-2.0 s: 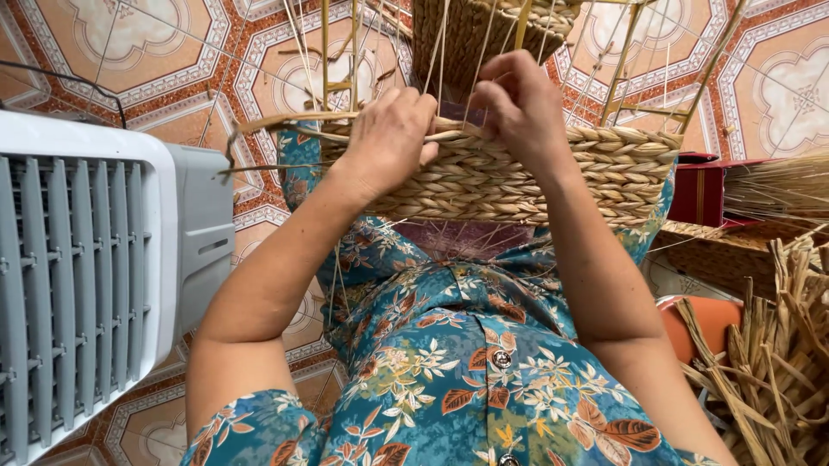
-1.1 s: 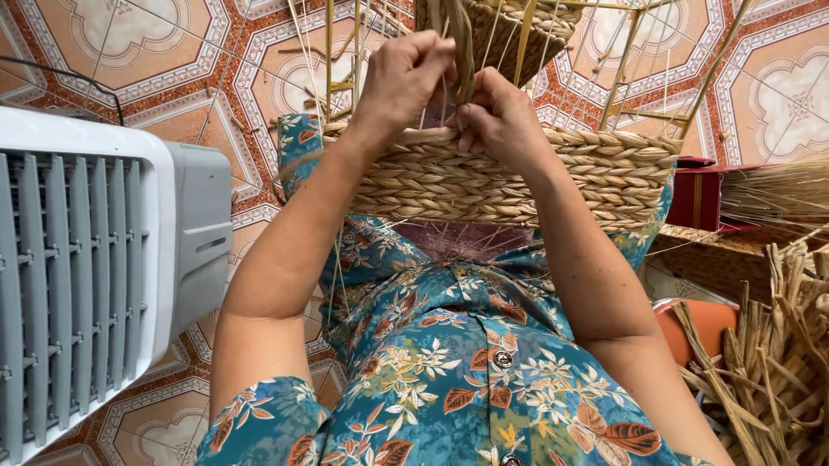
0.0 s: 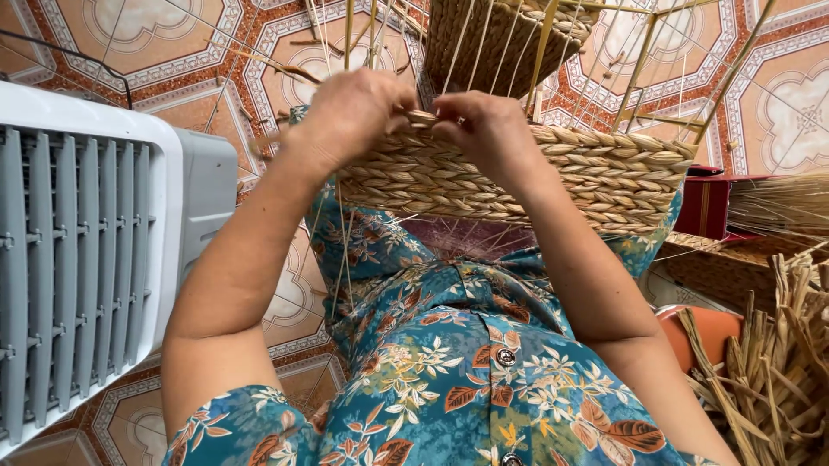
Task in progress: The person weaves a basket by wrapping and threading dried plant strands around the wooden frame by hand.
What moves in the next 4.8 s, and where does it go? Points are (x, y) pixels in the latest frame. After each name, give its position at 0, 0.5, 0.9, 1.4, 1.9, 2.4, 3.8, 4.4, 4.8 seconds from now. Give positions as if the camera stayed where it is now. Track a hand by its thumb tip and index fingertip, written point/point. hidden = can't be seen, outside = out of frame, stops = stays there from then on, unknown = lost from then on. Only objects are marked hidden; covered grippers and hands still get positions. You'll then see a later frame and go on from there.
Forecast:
dried weaving strands: (343, 91) (425, 39) (394, 48) (362, 116) (318, 121) (454, 58) (325, 107) (404, 49) (380, 84)
left hand: (406, 125)/(409, 113) (448, 76)/(455, 91) (362, 1)/(399, 37) (363, 107)/(337, 60) (396, 112)/(392, 98) (412, 87)/(417, 68) (355, 102)/(365, 96) (393, 56)/(404, 66) (362, 21)/(388, 21)
right hand: (442, 115)/(443, 104) (458, 104)/(459, 95) (440, 105)/(436, 104) (438, 97)/(439, 91) (416, 117)/(415, 101) (431, 104)/(437, 98) (402, 112)/(394, 99) (407, 103)/(408, 96) (399, 103)/(396, 105)

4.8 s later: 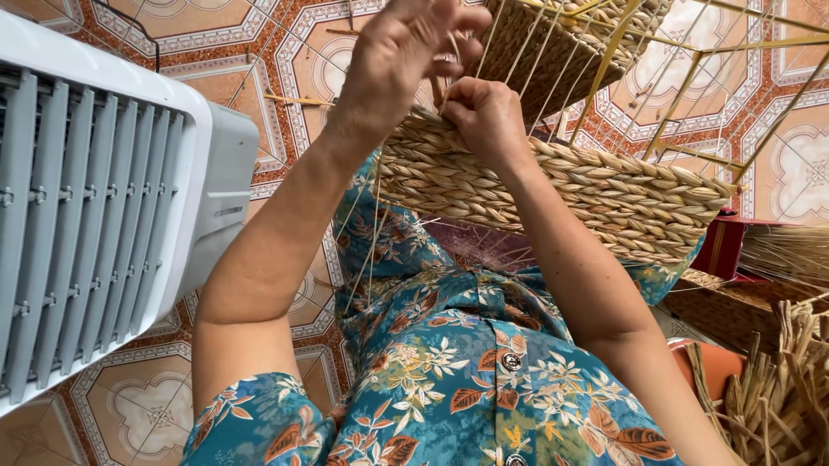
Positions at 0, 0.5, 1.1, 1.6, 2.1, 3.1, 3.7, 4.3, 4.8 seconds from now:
dried weaving strands: (437, 80) (370, 127) (401, 85) (448, 67) (394, 113) (340, 105) (362, 117) stops
long dried plant strand: hidden hidden hidden hidden hidden hidden (785, 356) (537, 164) (487, 140)
left hand: (444, 14)/(463, 19) (412, 132)/(410, 101) (401, 75)/(404, 61) (435, 56)/(429, 73) (412, 92)/(402, 64) (288, 75)/(292, 63) (347, 81)/(347, 73) (526, 176)/(552, 164) (262, 50)/(276, 51)
right hand: (445, 103)/(441, 104) (449, 90)/(452, 87) (423, 110)/(419, 106) (436, 97)/(437, 96) (428, 104)/(419, 98) (722, 397)/(746, 400) (749, 370)/(766, 378) (536, 194)/(527, 178) (448, 108)/(446, 90)

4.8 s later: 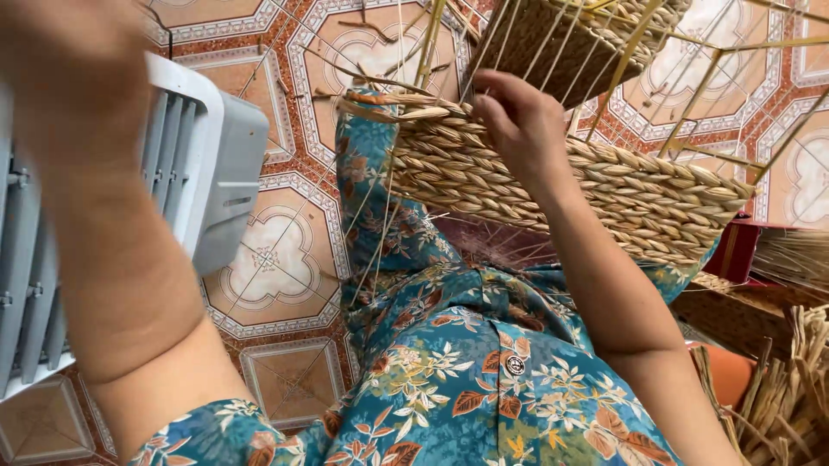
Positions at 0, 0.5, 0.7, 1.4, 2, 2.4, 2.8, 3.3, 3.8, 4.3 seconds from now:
dried weaving strands: (382, 101) (420, 111) (423, 111) (405, 89) (408, 90) (433, 81) (421, 96) (410, 113) (411, 65) (346, 63)
long dried plant strand: (518, 135) (471, 110) (379, 112) (321, 92) (265, 133) (284, 162) (395, 198) (397, 198) (400, 185) (400, 185)
left hand: (297, 28)/(312, 29) (442, 100)/(436, 89) (445, 109)/(444, 91) (423, 132)/(439, 95) (418, 69)/(394, 54) (426, 109)/(412, 94) (416, 87)/(414, 84) (425, 87)/(438, 90) (359, 71)/(365, 69) (271, 27)/(279, 25)
right hand: (476, 101)/(475, 82) (465, 113)/(471, 112) (466, 122)/(473, 119) (458, 64)/(466, 65) (432, 84)/(439, 80) (448, 80)/(462, 54) (440, 85)/(448, 66) (407, 93)/(425, 92) (481, 71)/(473, 70) (422, 56)/(420, 50)

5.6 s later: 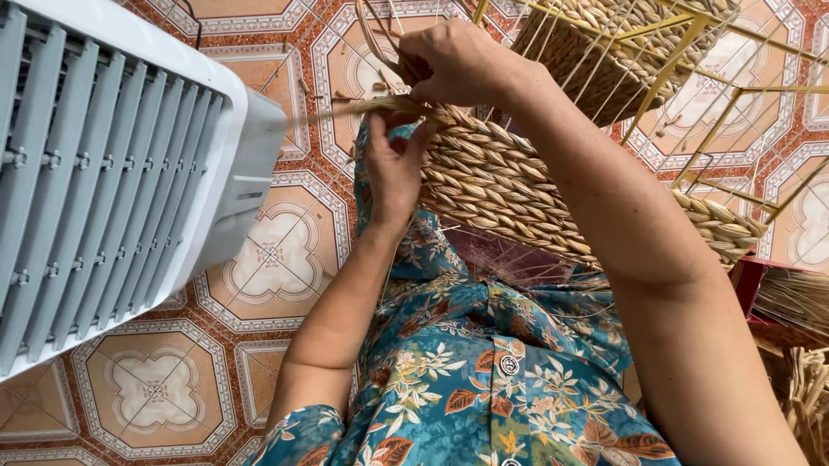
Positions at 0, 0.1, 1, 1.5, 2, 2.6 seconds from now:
dried weaving strands: (386, 58) (387, 59) (412, 80) (426, 78) (418, 81) (426, 88)
long dried plant strand: (343, 110) (319, 73) (347, 75) (378, 84) (370, 89) (355, 82)
left hand: (428, 122)/(406, 101) (424, 110)/(402, 91) (438, 103)/(438, 111) (461, 107)/(467, 111) (452, 101)/(460, 111) (450, 102)/(446, 108)
right hand: (413, 88)/(419, 70) (415, 85)/(421, 69) (445, 76)/(442, 72) (480, 98)/(472, 78) (481, 86)/(483, 76) (463, 113)/(488, 95)

